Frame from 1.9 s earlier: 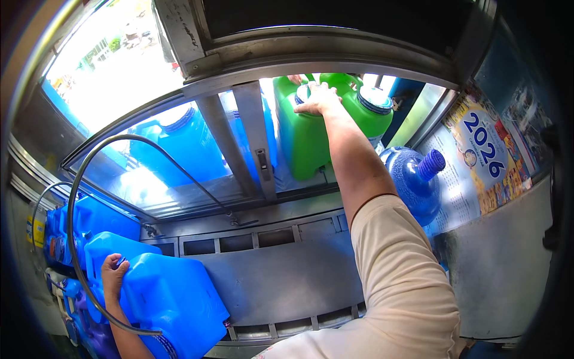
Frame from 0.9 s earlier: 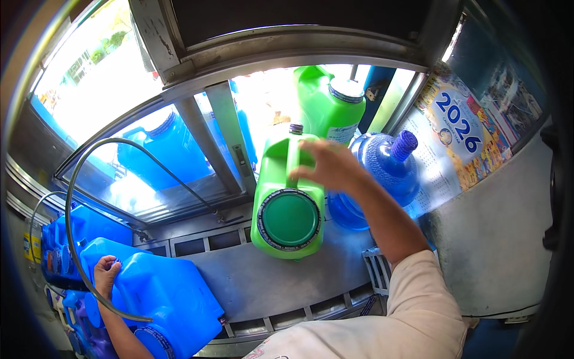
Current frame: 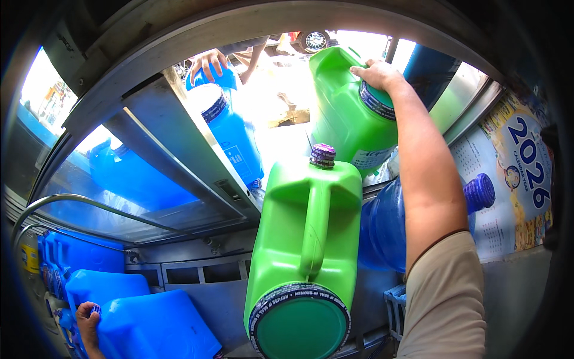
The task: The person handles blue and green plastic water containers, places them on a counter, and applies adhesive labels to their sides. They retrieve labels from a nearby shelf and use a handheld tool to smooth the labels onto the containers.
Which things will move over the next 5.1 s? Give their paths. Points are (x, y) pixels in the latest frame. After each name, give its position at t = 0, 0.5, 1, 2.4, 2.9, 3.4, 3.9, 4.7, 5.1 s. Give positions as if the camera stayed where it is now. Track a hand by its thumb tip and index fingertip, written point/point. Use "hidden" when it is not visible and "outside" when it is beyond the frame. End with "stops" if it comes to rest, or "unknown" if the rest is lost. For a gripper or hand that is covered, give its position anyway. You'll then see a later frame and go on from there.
green water container with green spout cap: (353, 112) (367, 115) (367, 115) (362, 120) (357, 128) (358, 131) (356, 131) (356, 159) (356, 159)
left hand: (97, 314)/(92, 305) (95, 313)/(91, 305) (97, 313)/(95, 308) (101, 308)/(103, 304) (100, 305)/(103, 301) stops
right hand: (354, 69)/(366, 63) (380, 68)/(387, 68) (382, 68)/(388, 68) (359, 85)/(374, 93) (355, 88)/(365, 95) (358, 92)/(369, 100) (357, 92)/(368, 99) (314, 112)/(315, 111) (311, 116)/(315, 117)

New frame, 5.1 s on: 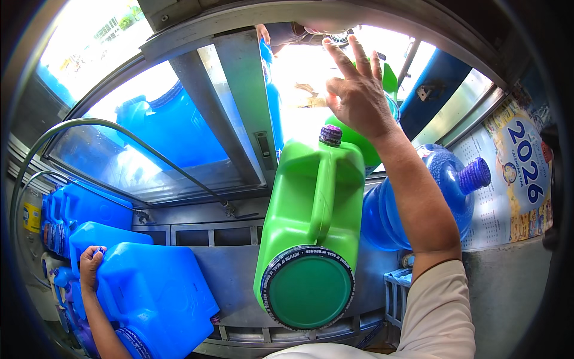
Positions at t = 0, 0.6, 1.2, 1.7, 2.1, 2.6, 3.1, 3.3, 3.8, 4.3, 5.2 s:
green water container with purple spout cap: (311, 229) (311, 229) (311, 229) (311, 229) (249, 324) outside outside outside outside (169, 353) (162, 354)
green water container with green spout cap: (366, 130) (366, 130) (370, 130) (356, 172) (350, 261) outside outside outside outside (240, 339) (221, 349)
left hand: (101, 253)/(102, 250) (99, 253)/(104, 250) (107, 316)/(96, 303) (261, 336)/(196, 282) (254, 331)/(212, 304) outside outside outside outside (182, 344)/(179, 341) outside
right hand: (332, 92)/(336, 93) (340, 94)/(345, 94) (360, 104)/(385, 83) (342, 154)/(379, 119) (372, 250)/(388, 210) outside/(356, 358) outside outside outside/(266, 350) (247, 348)/(243, 339) (254, 352)/(264, 351)

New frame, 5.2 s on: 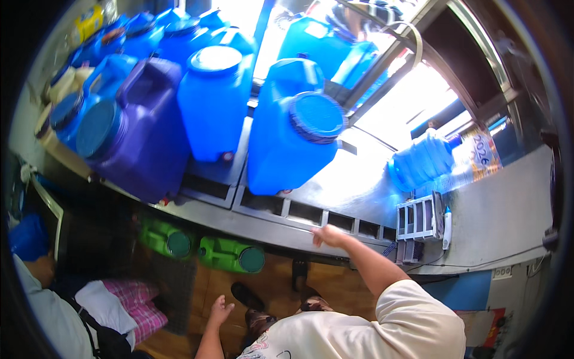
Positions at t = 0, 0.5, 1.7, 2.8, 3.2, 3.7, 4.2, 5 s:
coins: hidden hidden hidden hidden hidden hidden (401, 104) (390, 106)
left hand: (233, 306)/(222, 296) (328, 148)/(290, 98) (294, 148)/(271, 91) (307, 127)/(261, 97) (296, 122)/(245, 99) (290, 121)/(249, 101) (293, 121)/(254, 100) (356, 137)/(346, 112)
right hand: (311, 233)/(313, 240) (395, 163)/(391, 163) (425, 138)/(428, 134) (427, 132)/(428, 128) (420, 121)/(419, 119) (426, 99)/(412, 94) (411, 106)/(404, 99) (398, 104)/(391, 100)

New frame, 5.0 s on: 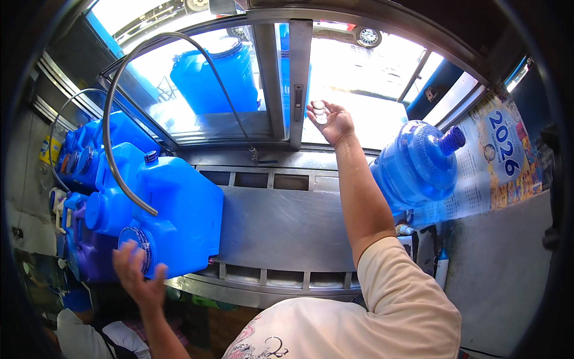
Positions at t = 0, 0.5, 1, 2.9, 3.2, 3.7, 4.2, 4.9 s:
coins: (320, 112) (269, 168) (250, 236) hidden hidden hidden hidden hidden
metal-framed sliding window panel: (213, 85) (213, 85) (229, 87) (350, 92) (358, 92) (351, 94) (343, 100) (339, 93)
left hand: (165, 265)/(141, 249) (263, 152)/(275, 152) (250, 227)/(251, 233) (221, 136)/(225, 145) (230, 110)/(228, 115) (217, 107)/(226, 106) (196, 106)/(202, 103) (197, 105)/(202, 102)
right hand: (332, 103)/(321, 100) (260, 169)/(261, 163) (298, 83)/(292, 74) (424, 97)/(424, 96) (453, 85)/(462, 91) (453, 75)/(453, 79) (454, 83)/(445, 81) (454, 78)/(459, 76)

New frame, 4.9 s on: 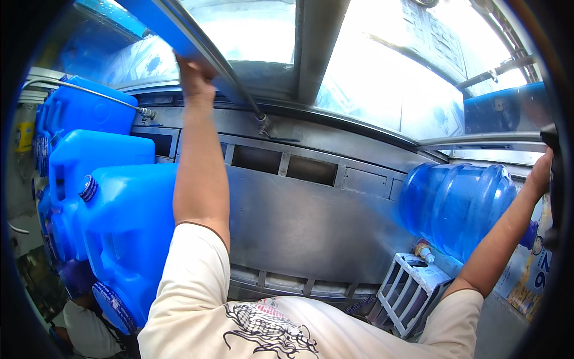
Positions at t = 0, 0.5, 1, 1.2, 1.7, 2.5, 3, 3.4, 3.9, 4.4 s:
left hand: (172, 51)/(187, 42) (221, 86)/(227, 92) (250, 282)/(256, 279) (212, 293)/(215, 288) (162, 319)/(158, 312) (96, 291)/(93, 286) (62, 235)/(60, 236) (67, 211)/(65, 210) (66, 200)/(64, 197) (57, 212)/(54, 212)

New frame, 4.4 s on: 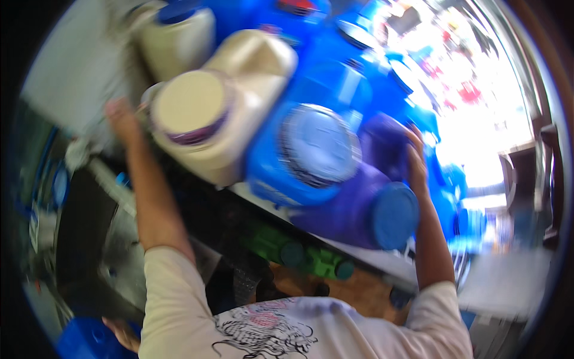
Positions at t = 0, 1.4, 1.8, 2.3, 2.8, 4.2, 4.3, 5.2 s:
blue water container with sealed lid: hidden (443, 221) (446, 242) (452, 267) (461, 253) (463, 257) stops
blue water container with plain lid: hidden (411, 171) (424, 184) (434, 197) (453, 230) (460, 242) stops
left hand: (127, 105)/(121, 99) (427, 182)/(428, 150) (425, 208)/(435, 185) (429, 222)/(444, 202) (452, 248)/(463, 231) (460, 279)/(468, 257) stops
right hand: (409, 147)/(405, 130) (451, 235)/(465, 217) (452, 265)/(467, 247) (458, 287)/(471, 273) (465, 265)/(478, 254) (466, 272)/(475, 255) (466, 273)/(475, 256) (465, 276)/(474, 262)

